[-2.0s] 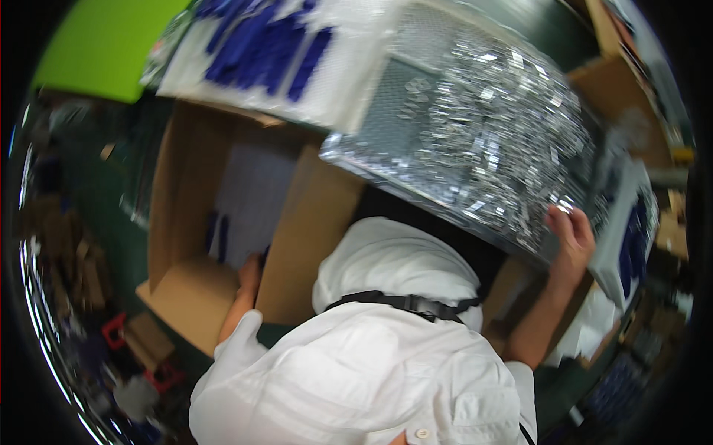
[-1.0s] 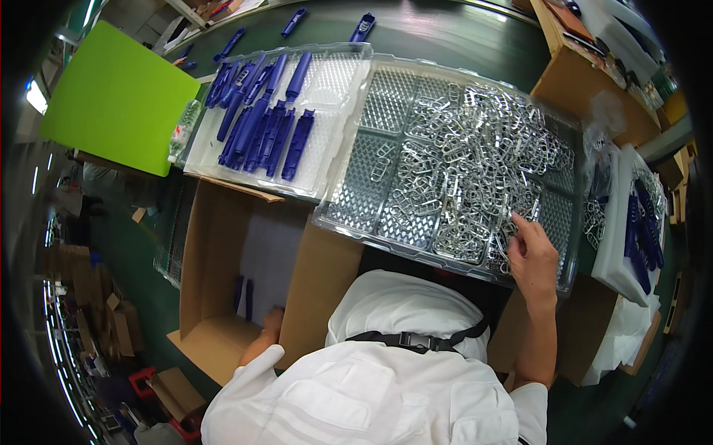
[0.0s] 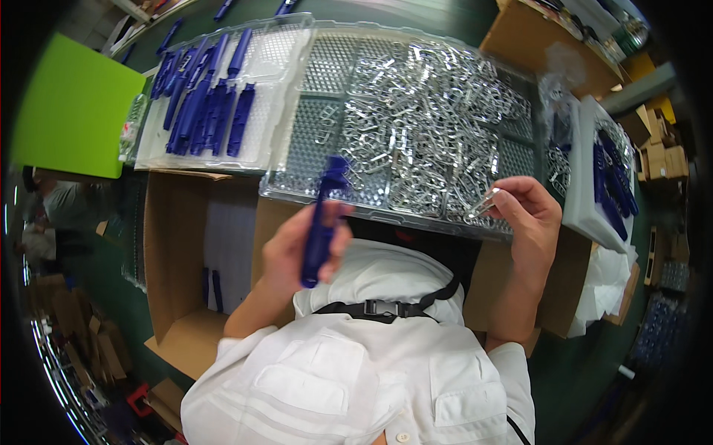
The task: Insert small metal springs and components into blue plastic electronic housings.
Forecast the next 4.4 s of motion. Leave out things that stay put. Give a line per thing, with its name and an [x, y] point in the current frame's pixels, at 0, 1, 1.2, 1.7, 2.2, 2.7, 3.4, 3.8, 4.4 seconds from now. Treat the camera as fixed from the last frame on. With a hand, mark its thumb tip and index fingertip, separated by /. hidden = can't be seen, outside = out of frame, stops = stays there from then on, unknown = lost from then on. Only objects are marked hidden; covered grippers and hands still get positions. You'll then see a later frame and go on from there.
blue plastic housing: [323, 222] [446, 234] [445, 234] [450, 226] [448, 228] [446, 225] [446, 222] [439, 233] [442, 234]
chrome oval button frame: [482, 205] [451, 230] [450, 230] [452, 232] [451, 235] [450, 230] stops
left hand: [301, 209]/[345, 203] [425, 244]/[452, 231] [423, 246]/[452, 232] [443, 239]/[448, 234] [446, 233]/[437, 244] [441, 230]/[442, 234] [443, 226]/[447, 226] [440, 223]/[440, 230] [442, 230]/[441, 236]
right hand: [497, 191]/[498, 179] [470, 222]/[475, 219] [468, 222]/[473, 219] [482, 212]/[506, 200] [456, 226]/[477, 212] [456, 222]/[472, 204] [459, 217]/[468, 201] [453, 218]/[463, 194] [454, 219]/[459, 212]

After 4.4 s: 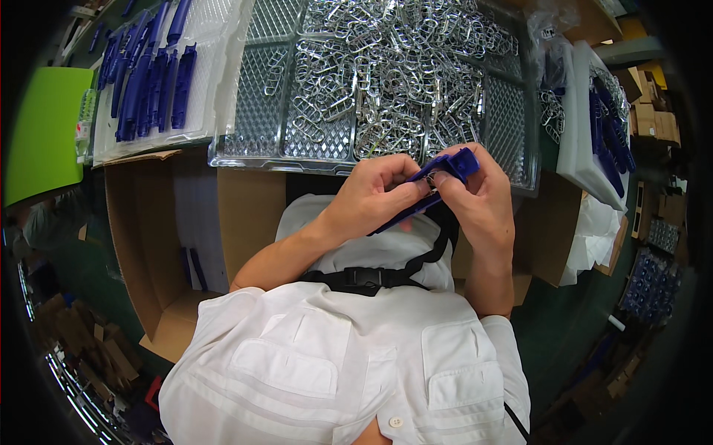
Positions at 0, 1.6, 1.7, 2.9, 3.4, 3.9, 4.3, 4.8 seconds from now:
chrome oval button frame: [432, 181] [456, 196] [456, 195] hidden hidden hidden hidden hidden
blue plastic housing: [198, 269] [198, 269] [198, 269] hidden [197, 261] [198, 255] [180, 227] [380, 175]
chrome oval button frame: hidden hidden hidden hidden hidden [500, 110] [460, 117] [476, 139]
left hand: [424, 184]/[423, 191] [409, 224]/[418, 169] [408, 223]/[417, 169] [107, 199]/[114, 190] [201, 269]/[194, 266] [197, 253]/[197, 247] [165, 230]/[187, 198] [397, 185]/[408, 154]
right hand: [437, 170]/[442, 161] [470, 184]/[477, 156] [471, 182]/[477, 154] [485, 106]/[482, 81] [495, 110]/[495, 98] [506, 115]/[504, 107] [472, 124]/[465, 116] [480, 139]/[480, 128]

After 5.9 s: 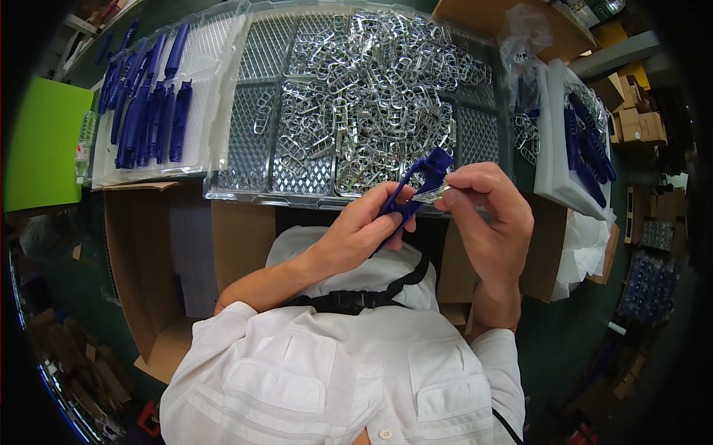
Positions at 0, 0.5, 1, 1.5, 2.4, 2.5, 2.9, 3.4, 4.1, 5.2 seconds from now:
chrome oval button frame: [430, 195] [414, 201] [406, 203] [403, 210] [413, 214] [412, 214] [411, 201] [405, 197] [412, 196] [407, 189]
left hand: [397, 216]/[412, 194] [396, 216]/[413, 194] [395, 222]/[412, 208] [392, 227]/[409, 211] [405, 215]/[406, 217] [404, 216]/[405, 217] [401, 208]/[405, 211] [398, 213]/[401, 199] [400, 206]/[403, 198] [398, 202]/[404, 195]
right hand: [447, 195]/[453, 178] [435, 187]/[438, 180] [427, 188]/[429, 180] [416, 195]/[429, 183] [422, 200]/[433, 179] [422, 203]/[430, 183] [417, 192]/[426, 172] [409, 194]/[416, 171] [419, 198]/[418, 175] [424, 191]/[453, 161]

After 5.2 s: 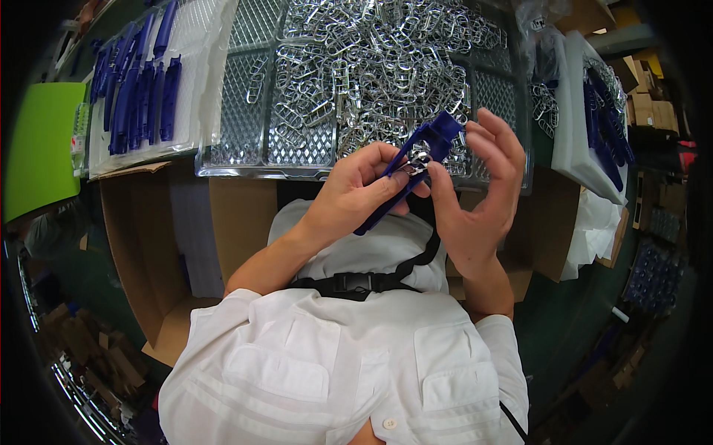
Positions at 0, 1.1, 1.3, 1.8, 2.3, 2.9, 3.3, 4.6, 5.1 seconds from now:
blue plastic housing: [408, 171] [416, 174] [416, 173] [418, 169] [414, 162] [419, 182] [430, 182] [467, 192] [441, 125]
chrome oval button frame: [417, 159] [419, 171] [417, 172] [424, 168] [417, 163] [436, 184] [444, 179] [483, 197] [458, 132]
left hand: [406, 173]/[413, 165] [397, 194]/[421, 165] [399, 194]/[421, 167] [413, 177]/[416, 180] [408, 175]/[408, 175] [394, 208]/[401, 150] [398, 215]/[420, 171] [449, 218]/[470, 170] [437, 160]/[452, 115]
right hand: [436, 162]/[471, 128] [436, 162]/[445, 162] [433, 163]/[444, 165] [438, 156]/[463, 141] [430, 154]/[447, 133] [470, 168]/[494, 159] [470, 160]/[494, 150] [464, 197]/[492, 155] [444, 139]/[466, 87]

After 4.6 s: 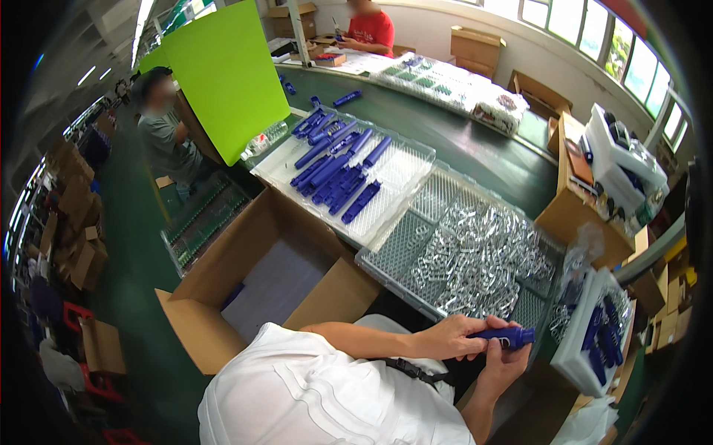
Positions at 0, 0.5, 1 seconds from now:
blue plastic housing: [496, 337] [498, 301] [488, 270]
chrome oval button frame: [502, 342] [503, 306] hidden
left hand: [484, 343]/[501, 329] [491, 312]/[504, 300] [478, 277]/[484, 278]
right hand: [494, 339]/[514, 323] [496, 308]/[515, 288] [484, 275]/[498, 256]

